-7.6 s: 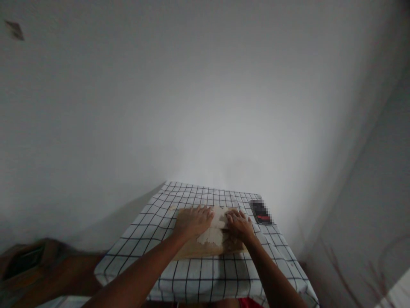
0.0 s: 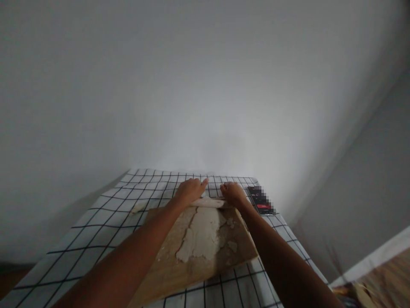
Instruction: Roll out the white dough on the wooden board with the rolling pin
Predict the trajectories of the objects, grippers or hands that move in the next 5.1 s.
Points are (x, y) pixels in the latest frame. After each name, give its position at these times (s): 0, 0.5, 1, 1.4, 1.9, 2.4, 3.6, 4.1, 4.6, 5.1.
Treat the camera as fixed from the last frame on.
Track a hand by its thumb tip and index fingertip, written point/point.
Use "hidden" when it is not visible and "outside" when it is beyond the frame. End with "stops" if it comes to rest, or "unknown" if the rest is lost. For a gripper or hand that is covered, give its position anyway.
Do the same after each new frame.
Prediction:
wooden rolling pin: (208, 203) (208, 204) (209, 210) (208, 218) (204, 251) (203, 253) (206, 204) (207, 205) (209, 214) (204, 248)
left hand: (209, 180)/(199, 190) (208, 184)/(199, 193) (201, 197)/(199, 199) (198, 210)/(201, 205) (193, 254)/(204, 232) (194, 259)/(206, 235) (205, 182)/(202, 187) unknown

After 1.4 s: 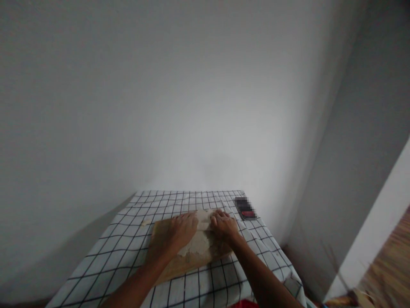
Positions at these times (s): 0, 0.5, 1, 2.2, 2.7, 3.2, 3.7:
wooden rolling pin: (202, 227) (198, 249) (197, 250) (201, 217) (202, 217) (203, 224) (199, 248)
left hand: (194, 220)/(196, 217) (190, 252)/(198, 235) (191, 253)/(200, 237) (199, 198)/(197, 203) unknown
right hand: (213, 219)/(213, 220) (217, 243)/(212, 232) (214, 240)/(210, 230) (212, 195)/(212, 196) (211, 200)/(210, 200) unknown

